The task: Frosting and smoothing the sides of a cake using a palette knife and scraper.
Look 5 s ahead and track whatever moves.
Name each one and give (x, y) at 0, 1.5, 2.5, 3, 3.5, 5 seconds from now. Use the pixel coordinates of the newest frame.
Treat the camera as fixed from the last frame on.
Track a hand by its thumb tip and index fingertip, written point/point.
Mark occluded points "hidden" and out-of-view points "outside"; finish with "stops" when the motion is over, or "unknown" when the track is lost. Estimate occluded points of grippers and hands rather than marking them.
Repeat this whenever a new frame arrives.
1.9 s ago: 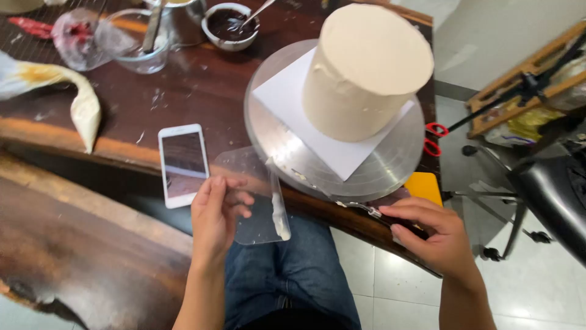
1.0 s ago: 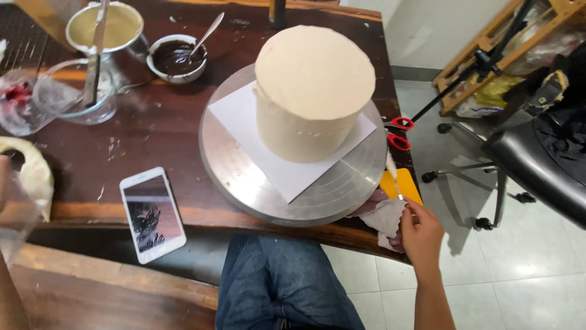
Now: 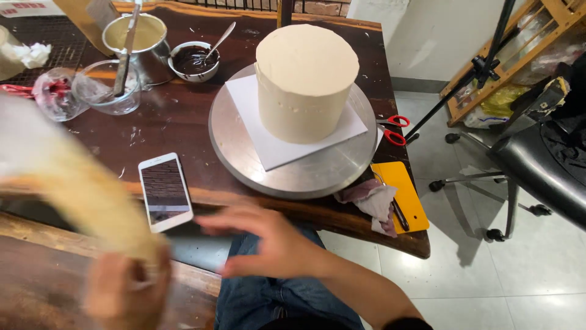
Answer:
clear plastic cake scraper: (137, 289) hidden hidden hidden (282, 254) (287, 253)
piping bag of cream frosting: (96, 206) (302, 289) (444, 207) (427, 192) (425, 190) (432, 186)
left hand: (160, 249)/(151, 252) (313, 285)/(314, 273) (309, 243)/(312, 243) (272, 207)/(280, 212) (290, 213)/(296, 218) (298, 215)/(302, 216)
right hand: (224, 282)/(203, 226) (276, 238)/(263, 232) (476, 191)/(425, 204) (457, 165)/(404, 172) (455, 154)/(403, 165) (461, 143)/(408, 157)

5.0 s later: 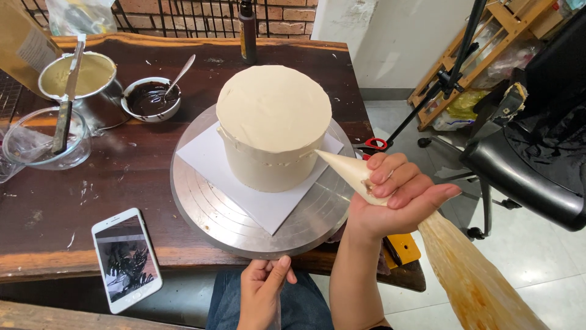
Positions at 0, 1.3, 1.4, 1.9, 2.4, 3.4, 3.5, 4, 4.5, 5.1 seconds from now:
clear plastic cake scraper: (277, 307) (293, 307) (293, 307) (302, 307) (301, 308) (301, 307) (301, 306) (305, 307) (301, 313) (298, 315)
piping bag of cream frosting: (423, 218) (416, 227) (416, 227) (398, 236) (399, 236) (413, 229) (414, 229) (404, 236) (406, 248) (389, 235)
left hand: (285, 261)/(289, 260) (303, 256)/(310, 265) (303, 257)/(310, 265) (312, 254)/(318, 264) (313, 253)/(319, 264) (313, 253)/(318, 265) (313, 253)/(318, 265) (317, 253)/(322, 263) (316, 258)/(319, 261) (311, 258)/(315, 260)
right hand: (458, 196)/(401, 208) (446, 209)/(389, 217) (446, 209)/(389, 217) (426, 215)/(369, 226) (427, 215)/(369, 227) (445, 211)/(385, 218) (445, 211)/(386, 219) (441, 217)/(379, 222) (428, 224)/(379, 242) (395, 204)/(358, 227)

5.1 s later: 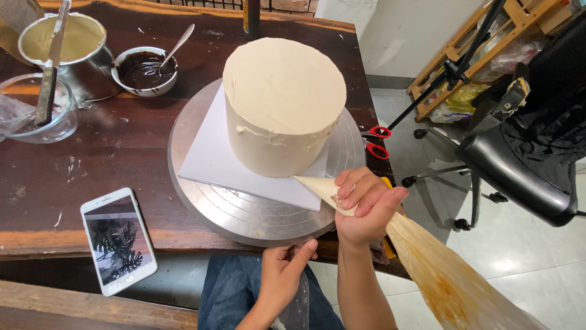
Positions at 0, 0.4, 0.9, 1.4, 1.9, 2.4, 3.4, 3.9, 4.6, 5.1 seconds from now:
clear plastic cake scraper: (297, 301) (288, 300) (257, 297) (227, 291) (227, 293) (215, 290) (218, 294) (206, 290) (211, 291) (217, 294)
piping bag of cream frosting: (398, 225) (407, 220) (410, 216) (410, 213) (410, 211) (412, 207) (416, 203) (416, 199) (415, 196) (412, 191)
left hand: (312, 245)/(315, 247) (301, 248)/(304, 247) (262, 249)/(270, 249) (224, 240)/(233, 238) (231, 245)/(242, 244) (206, 240)/(211, 223) (219, 242)/(236, 238) (189, 236)/(197, 217) (202, 241)/(210, 224) (227, 246)/(242, 242)
right hand: (407, 194)/(366, 216) (419, 187)/(377, 211) (423, 181)/(380, 206) (422, 178)/(379, 203) (423, 178)/(379, 201) (424, 173)/(380, 199) (429, 169)/(385, 195) (426, 163)/(386, 191) (421, 159)/(382, 187) (419, 154)/(382, 183)

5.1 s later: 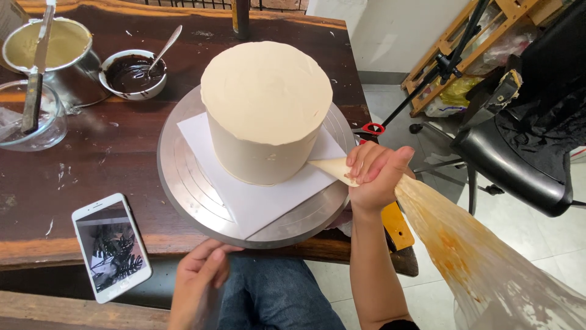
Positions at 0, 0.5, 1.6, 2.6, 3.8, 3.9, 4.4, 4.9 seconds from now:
clear plastic cake scraper: (212, 298) (205, 297) (210, 293) (201, 298) outside outside (154, 306) (294, 291)
piping bag of cream frosting: (406, 191) (403, 187) (405, 189) (434, 222) outside outside outside outside
left hand: (222, 249)/(238, 245) (197, 244)/(207, 230) (209, 244)/(227, 238) (198, 255)/(201, 241) outside outside (99, 259)/(121, 256) outside/(264, 306)
right hand: (412, 153)/(375, 183) (408, 150)/(373, 180) (409, 152)/(373, 182) (399, 202)/(396, 233) (196, 329)/(183, 302) outside/(186, 306) outside/(182, 317) (326, 287)/(330, 280)

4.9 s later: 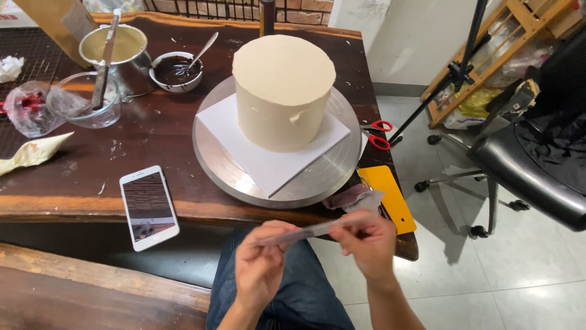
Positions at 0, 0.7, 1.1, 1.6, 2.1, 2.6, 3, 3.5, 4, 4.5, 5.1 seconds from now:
clear plastic cake scraper: (307, 232) (351, 136) (338, 126) (339, 125) (344, 123) (348, 123) (352, 123) (352, 123) (353, 121) stops
frosted cake on white board: (282, 94) (288, 95) (288, 93) (291, 92) (293, 94) (295, 92) (294, 90) stops
left hand: (279, 260)/(282, 235) (307, 210)/(316, 204) (291, 209)/(303, 211) (272, 209)/(287, 210) (209, 192)/(220, 176) (188, 186)/(185, 159) (212, 194)/(215, 169) (212, 192)/(218, 170) (210, 192)/(215, 167) (203, 183)/(213, 161) (173, 179)/(183, 155)
right hand: (333, 235)/(337, 229) (372, 144)/(374, 143) (352, 137)/(353, 139) (348, 135)/(351, 135) (355, 134)/(359, 132) (361, 132)/(364, 129) (362, 132)/(366, 128) (364, 131)/(367, 127) (364, 129)/(367, 125) (366, 127)/(369, 123) (367, 126)/(371, 121)

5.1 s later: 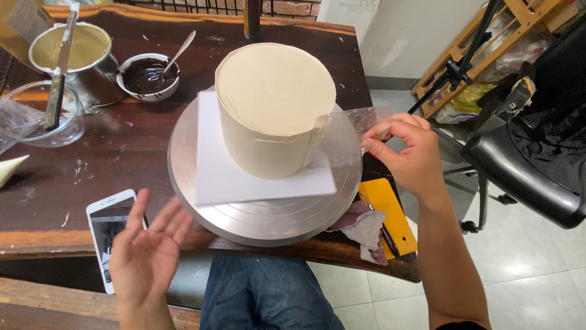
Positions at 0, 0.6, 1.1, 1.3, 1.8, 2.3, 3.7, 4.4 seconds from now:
clear plastic cake scraper: (350, 138) (349, 137) (357, 138) (373, 131) (468, 160) (422, 195) (240, 248) (228, 280)
small offset palette knife with dark handle: (384, 229) (384, 229) (384, 229) (384, 229) (384, 229) (384, 229) (379, 211) (393, 226)
frosted cake on white board: (274, 111) (275, 111) (275, 114) (275, 115) (275, 117) (274, 123) stops
left hand: (137, 221)/(149, 188) (151, 220)/(155, 188) (138, 218)/(146, 184) (166, 221)/(177, 191) (163, 225)/(168, 193) (278, 293)/(258, 257) (207, 266)/(222, 262) (205, 265)/(215, 267)
right hand: (363, 147)/(368, 142) (364, 147)/(367, 142) (371, 147)/(376, 143) (393, 142)/(395, 134) (473, 183)/(482, 174) (437, 237)/(429, 243) (384, 225)/(388, 197) (420, 245)/(408, 223)

